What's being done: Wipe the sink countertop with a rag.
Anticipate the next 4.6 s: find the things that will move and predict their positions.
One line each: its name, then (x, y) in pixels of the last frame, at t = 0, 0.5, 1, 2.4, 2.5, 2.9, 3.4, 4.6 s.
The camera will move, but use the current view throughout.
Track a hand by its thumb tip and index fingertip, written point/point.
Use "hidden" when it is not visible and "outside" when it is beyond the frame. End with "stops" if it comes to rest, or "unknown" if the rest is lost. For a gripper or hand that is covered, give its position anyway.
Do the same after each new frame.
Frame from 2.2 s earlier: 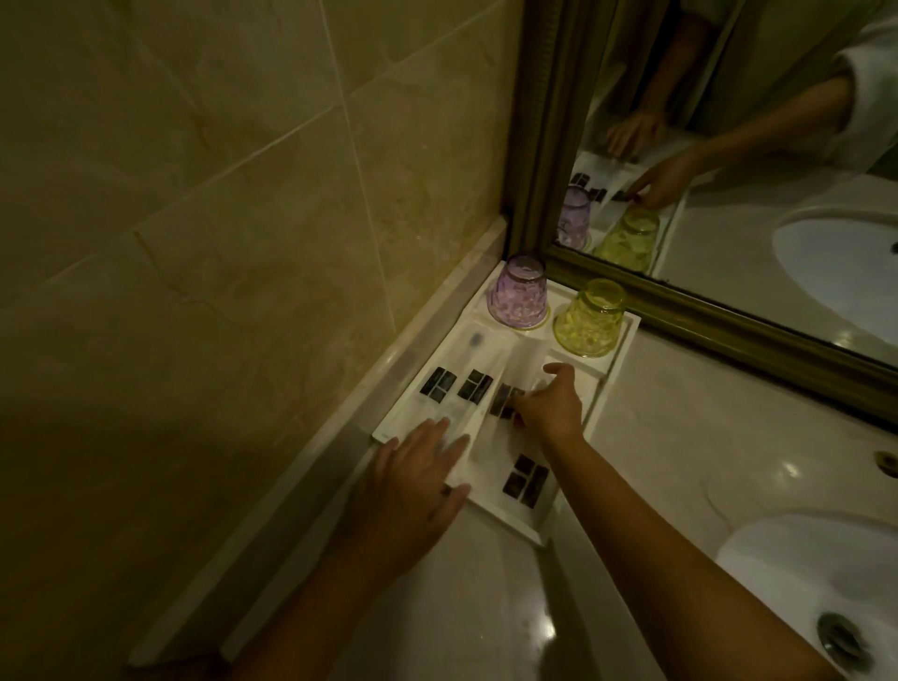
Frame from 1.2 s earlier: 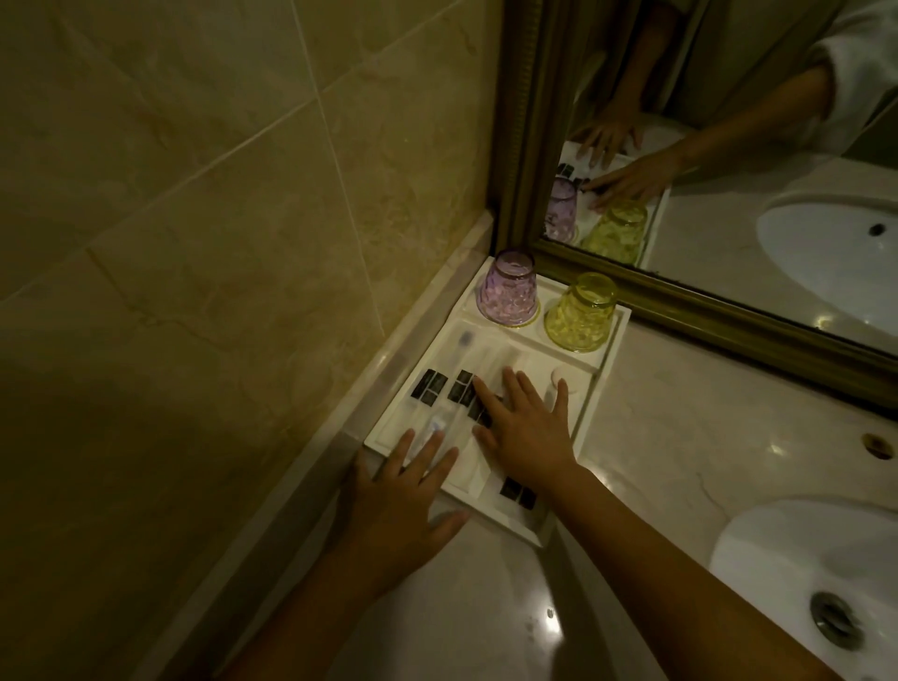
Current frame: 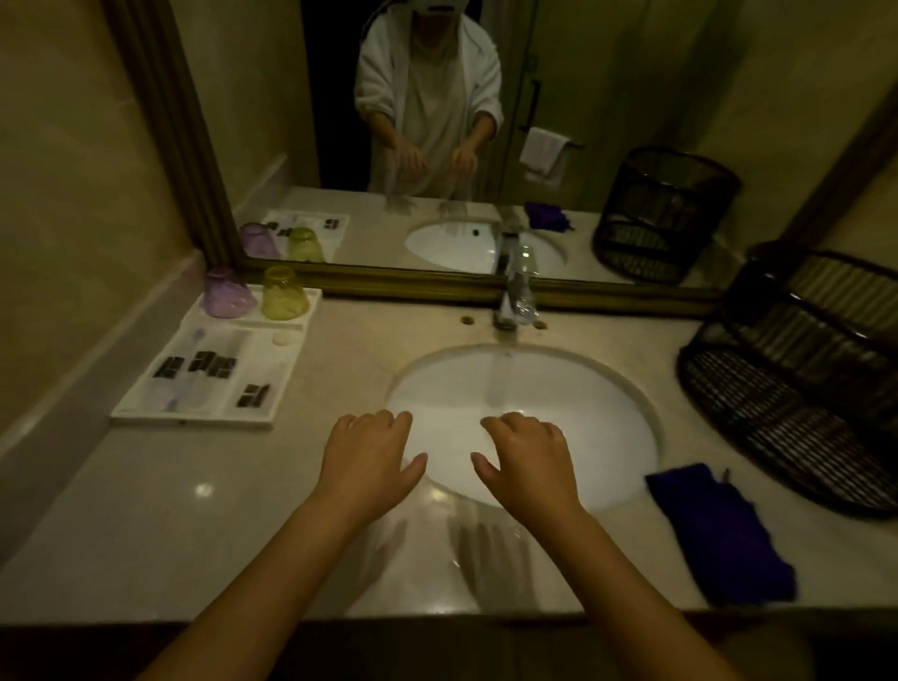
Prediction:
purple rag: (721, 535) (721, 535) (732, 532) (702, 523) (696, 515) (631, 537) (618, 538) (495, 562)
left hand: (429, 446)/(410, 414) (683, 570)/(648, 512) (743, 545)/(720, 488) (708, 521)/(704, 506) (700, 510)/(696, 496) (634, 536)/(628, 507) (636, 566)/(609, 505) (279, 508)/(259, 480)
right hand: (472, 445)/(481, 418) (715, 562)/(718, 514) (758, 540)/(745, 486) (722, 510)/(702, 498) (712, 495)/(690, 483) (657, 517)/(634, 512) (639, 535)/(618, 489) (472, 582)/(470, 501)

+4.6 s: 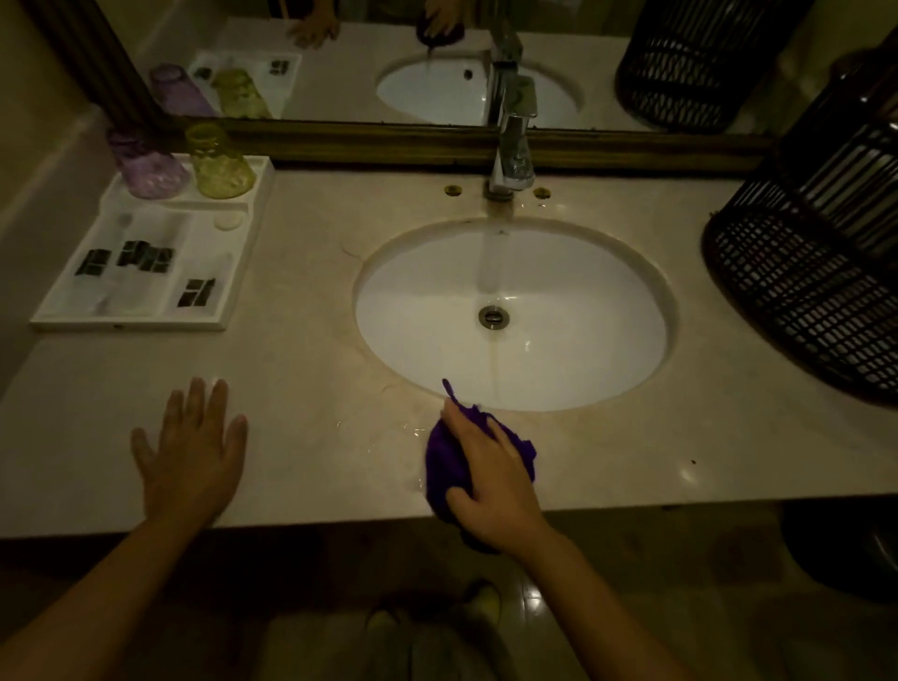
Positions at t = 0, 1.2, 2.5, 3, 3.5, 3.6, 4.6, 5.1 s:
purple rag: (474, 463) (396, 488) (373, 512) (364, 398) (263, 481) (258, 498) (362, 543) (434, 581)
left hand: (237, 416)/(215, 386) (236, 418)/(214, 386) (235, 417)/(213, 383) (191, 439)/(189, 394) (171, 438)/(158, 391) (212, 470)/(195, 408) (344, 604)/(357, 539) (416, 584)/(440, 525)
right hand: (446, 486)/(445, 404) (379, 532)/(362, 469) (367, 489)/(341, 466) (335, 408)/(334, 366) (243, 515)/(227, 454) (270, 494)/(261, 429) (400, 594)/(376, 550) (462, 590)/(449, 538)

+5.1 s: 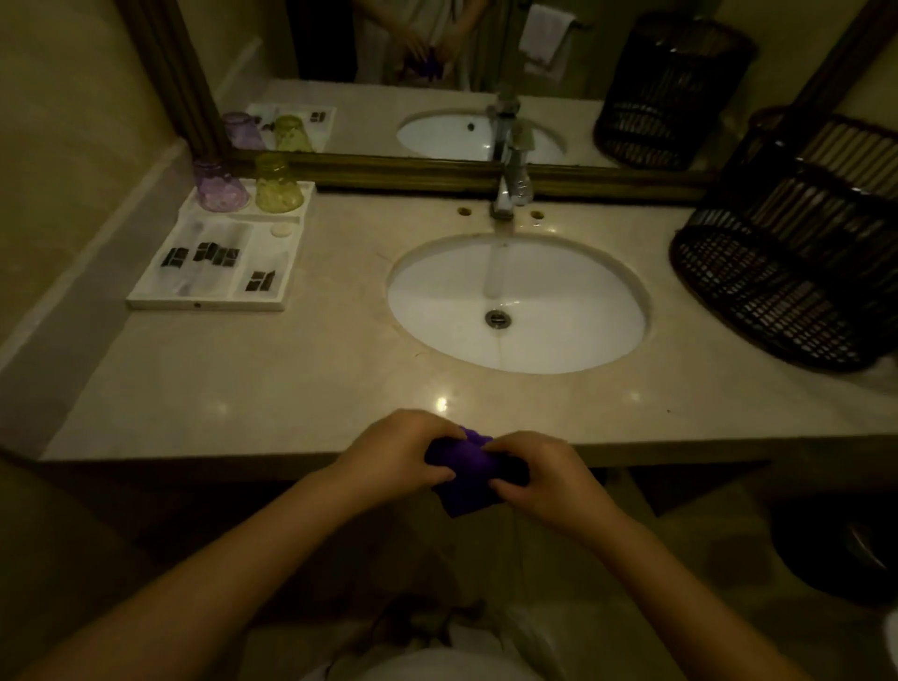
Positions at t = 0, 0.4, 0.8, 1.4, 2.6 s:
purple rag: (471, 469) (626, 404) (770, 408) (776, 335) (739, 366)
left hand: (459, 466)/(475, 428) (615, 402)/(634, 361) (761, 403)/(772, 371) (766, 324)/(776, 307) (736, 358)/(738, 347)
right hand: (493, 476)/(481, 441) (654, 417)/(644, 378) (805, 418)/(786, 390) (804, 338)/(795, 322) (765, 373)/(758, 359)

